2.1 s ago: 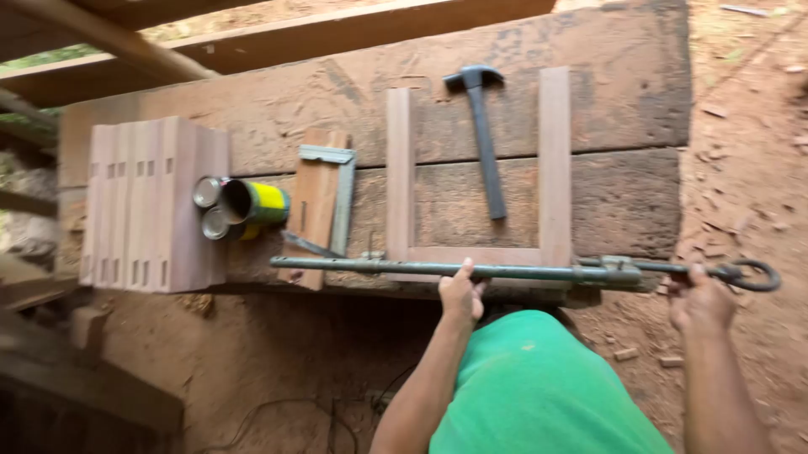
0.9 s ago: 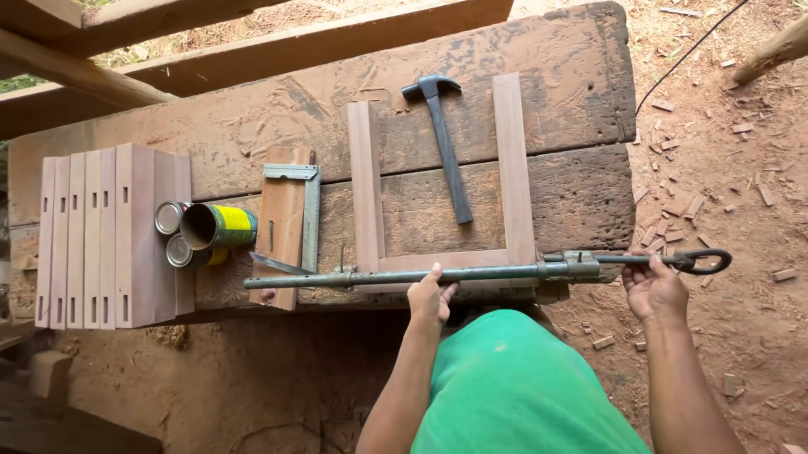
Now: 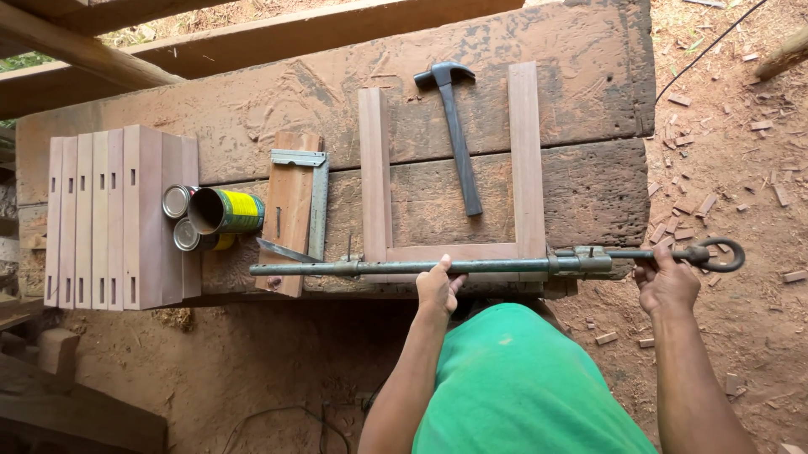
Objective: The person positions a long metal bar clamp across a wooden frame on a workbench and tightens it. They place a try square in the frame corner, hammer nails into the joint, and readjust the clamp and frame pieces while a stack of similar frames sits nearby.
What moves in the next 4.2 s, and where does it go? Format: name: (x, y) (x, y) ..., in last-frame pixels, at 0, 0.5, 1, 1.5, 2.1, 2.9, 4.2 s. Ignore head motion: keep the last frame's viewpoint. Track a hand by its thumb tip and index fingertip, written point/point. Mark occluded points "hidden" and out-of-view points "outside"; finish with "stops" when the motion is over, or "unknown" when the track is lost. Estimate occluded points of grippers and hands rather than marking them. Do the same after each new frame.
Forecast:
right hand: (663, 247)/(667, 251) (663, 249)/(669, 253) (663, 255)/(662, 254) (661, 257)/(665, 250) (666, 257)/(665, 248) (671, 256)/(674, 260) (675, 255)/(681, 262)

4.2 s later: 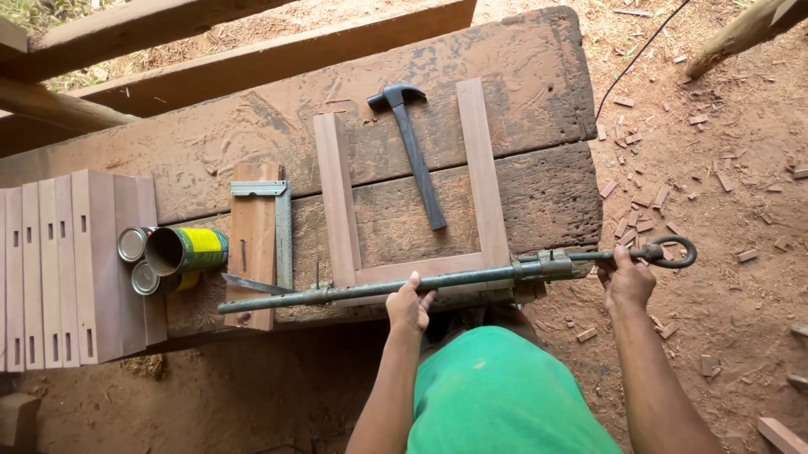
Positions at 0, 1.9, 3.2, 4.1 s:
left hand: (414, 271)/(403, 286) (408, 275)/(411, 289) (411, 282)/(416, 294) (466, 288)/(450, 254)
right hand: (625, 248)/(632, 254) (676, 272)/(664, 261) (661, 238)/(673, 267) (646, 263)/(660, 241)

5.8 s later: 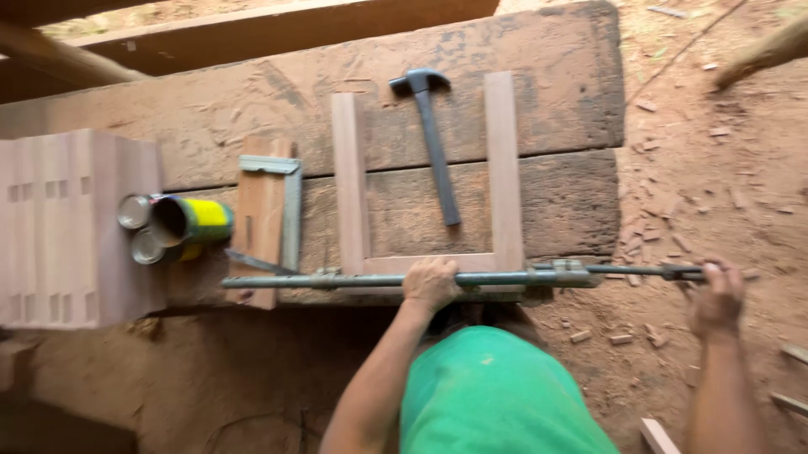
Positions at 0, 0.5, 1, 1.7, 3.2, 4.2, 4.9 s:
long metal bar clamp: (476, 279) (495, 275) (494, 273) (473, 274) (493, 276) (475, 278) (482, 282)
left hand: (463, 275)/(449, 274) (469, 280)/(456, 267) (468, 278)/(452, 270) (462, 274)/(447, 271) (467, 292)/(448, 279) (459, 293)/(442, 279) (465, 288)/(449, 276)

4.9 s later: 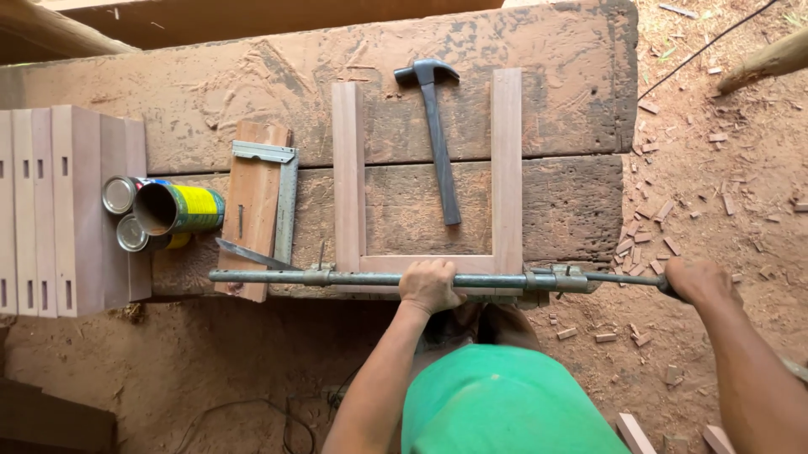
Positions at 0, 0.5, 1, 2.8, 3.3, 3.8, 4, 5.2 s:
metal try square: (285, 190) (285, 190) (285, 190) (285, 190) (285, 190) (308, 174) (283, 176) (426, 303)
left hand: (461, 289)/(446, 276) (458, 287)/(442, 270) (456, 287)/(444, 273) (447, 279)/(439, 266) (428, 290)/(420, 269) (316, 200)/(296, 183) (281, 187)/(274, 179) (395, 320)/(413, 307)
right hand: (675, 260)/(682, 290) (678, 265)/(675, 266) (675, 270)/(680, 293) (689, 254)/(694, 274) unknown

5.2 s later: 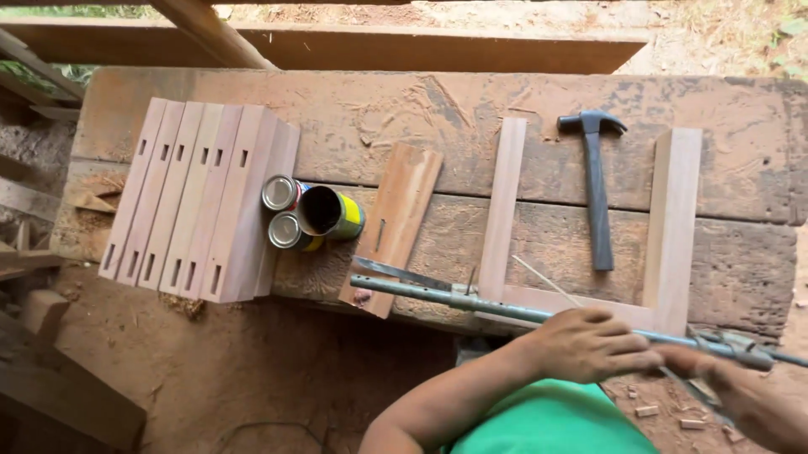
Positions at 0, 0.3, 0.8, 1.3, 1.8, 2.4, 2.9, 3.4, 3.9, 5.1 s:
metal try square: (638, 347) (614, 301) (534, 221) (534, 214) (537, 217) (650, 222) (668, 216) (659, 224) (662, 220) (576, 142)
left hand: (629, 360)/(662, 350) (525, 273)/(515, 269) (501, 308)/(486, 274) (505, 304)/(489, 272) (506, 306)/(491, 274) (655, 310)/(647, 270) (638, 274)/(631, 259) (638, 273)/(628, 263) (637, 274)/(628, 266) (586, 218)/(580, 202)
right hand: (697, 348)/(647, 361) (613, 307)/(586, 292) (531, 261)/(536, 231) (535, 254)/(537, 231) (533, 255)/(532, 232) (659, 275)/(655, 230) (717, 419)/(724, 419) (689, 416)/(695, 415) (686, 413)/(692, 411) (757, 388)/(771, 378)

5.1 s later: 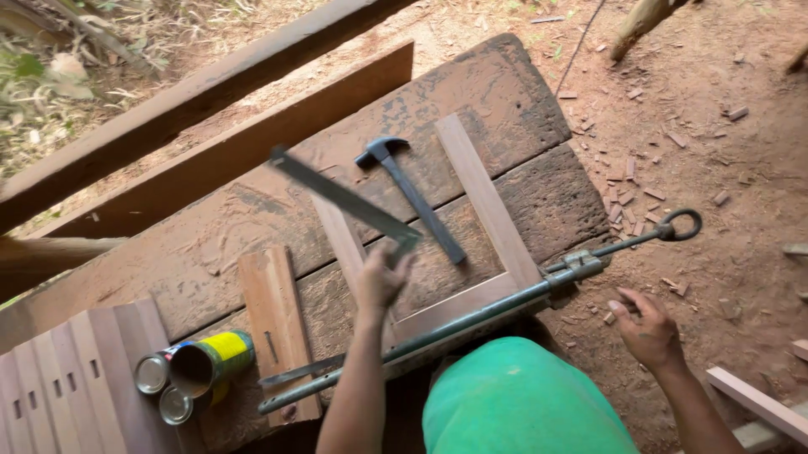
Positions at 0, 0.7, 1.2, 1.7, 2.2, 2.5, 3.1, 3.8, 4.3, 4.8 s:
metal try square: (360, 208) (309, 244) stops
black claw hammer: (410, 193) (410, 193) (410, 193) (410, 193) (419, 191) (430, 191) (600, 318) (420, 187) (446, 204) (446, 204)
left hand: (410, 258)/(400, 247) (459, 270)/(442, 254) (518, 303)/(507, 269) (519, 294)/(508, 267) (497, 343)/(460, 292) (463, 343)/(445, 304) (478, 332)/(459, 293) (466, 320)/(449, 292) (487, 322)/(470, 276) (478, 278)/(458, 274)
right hand: (617, 309)/(624, 292) (585, 272)/(600, 252) (474, 182)/(471, 162) (465, 168)/(462, 153) (444, 237)/(436, 201) (441, 221)/(448, 217) (602, 340)/(610, 345) (446, 238)/(450, 240) (752, 230)/(737, 232) (623, 236)/(631, 223)

